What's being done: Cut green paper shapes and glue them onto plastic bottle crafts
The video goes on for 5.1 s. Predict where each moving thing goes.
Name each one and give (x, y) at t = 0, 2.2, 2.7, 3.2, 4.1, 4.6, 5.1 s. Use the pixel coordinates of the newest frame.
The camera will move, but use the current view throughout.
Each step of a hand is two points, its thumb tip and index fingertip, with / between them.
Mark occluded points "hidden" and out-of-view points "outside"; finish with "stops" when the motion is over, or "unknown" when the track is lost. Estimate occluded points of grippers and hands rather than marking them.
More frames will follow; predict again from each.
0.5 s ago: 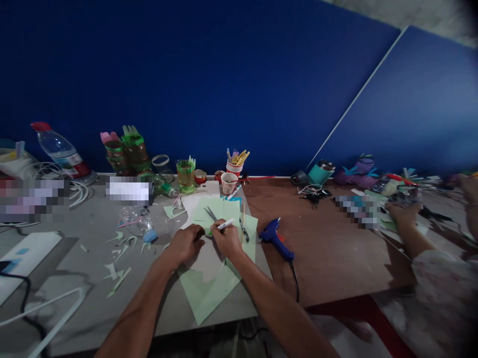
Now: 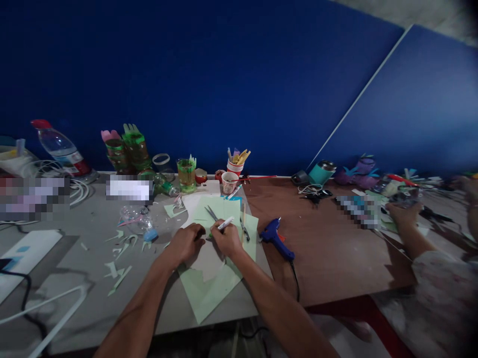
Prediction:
white marker with green band: (224, 225) hidden (233, 217) (232, 218) (229, 219) stops
small green paper piece: (208, 236) (192, 221) (192, 217) (198, 222) (205, 227) (207, 229) hidden
left hand: (202, 240)/(205, 235) (198, 225)/(199, 216) (198, 217)/(194, 210) (202, 224)/(204, 215) (207, 226)/(204, 223) (207, 224)/(207, 228) (207, 221)/(204, 232)

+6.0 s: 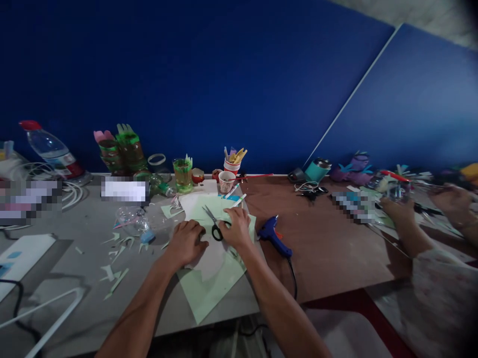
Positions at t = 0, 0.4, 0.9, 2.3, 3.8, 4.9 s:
white marker with green band: (239, 202) (229, 195) stops
black-handled scissors: (215, 222) (215, 220) (215, 219) (205, 218) (201, 228) (201, 226)
small green paper piece: hidden hidden (191, 218) (194, 220) (200, 228) (196, 227)
left hand: (206, 241)/(205, 234) (203, 238)/(205, 234) (195, 219)/(193, 215) (194, 216)/(190, 214) (199, 220)/(194, 213) (195, 218)/(191, 214)
right hand: (222, 221)/(224, 210) (217, 231)/(219, 222) (220, 227)/(218, 221) (207, 233)/(204, 221) (202, 239)/(199, 227) (201, 238)/(199, 231)

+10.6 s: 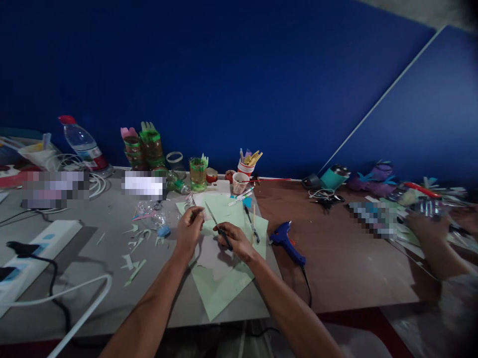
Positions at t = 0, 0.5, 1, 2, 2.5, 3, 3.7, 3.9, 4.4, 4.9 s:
small green paper piece: (206, 217) (207, 220) (208, 221) (213, 224) (212, 224) (214, 224) (208, 220) (209, 220) (212, 224) (214, 225)
left hand: (203, 212)/(204, 209) (203, 214)/(205, 211) (203, 215)/(205, 211) (211, 215)/(209, 222) (211, 216)/(209, 222) (213, 216)/(209, 223) (207, 213)/(204, 219) (206, 212)/(204, 219) (212, 216)/(209, 222) (213, 217)/(210, 223)

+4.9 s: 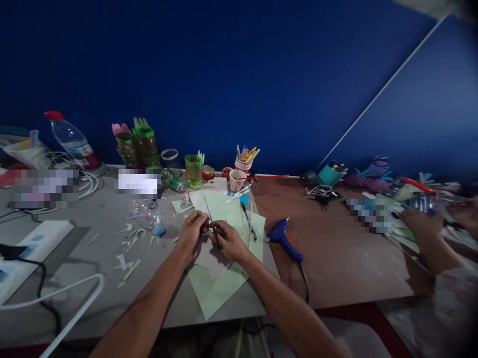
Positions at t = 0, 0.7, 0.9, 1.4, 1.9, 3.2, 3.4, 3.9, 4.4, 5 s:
black-handled scissors: (212, 224) (212, 223) (212, 223) (233, 209) (229, 212) (238, 209) (236, 210) (218, 222) (215, 223) (212, 224)
small green paper piece: (210, 224) (208, 223) (208, 223) (217, 226) (218, 226) (223, 227) (220, 226) (213, 224) stops
left hand: (209, 215)/(206, 221) (207, 214)/(205, 220) (207, 214)/(205, 220) (217, 223)/(212, 232) (217, 223)/(213, 232) (221, 225)/(218, 233) (218, 223)/(215, 230) (211, 217)/(209, 223) (206, 216)/(203, 220) (209, 220)/(207, 225)
right hand: (211, 235)/(208, 229) (211, 234)/(208, 229) (211, 233)/(209, 228) (226, 219)/(228, 211) (220, 224)/(224, 215) (228, 218)/(233, 210) (226, 219)/(231, 211) (214, 235)/(214, 223) (213, 237)/(210, 226) (211, 238)/(208, 231)

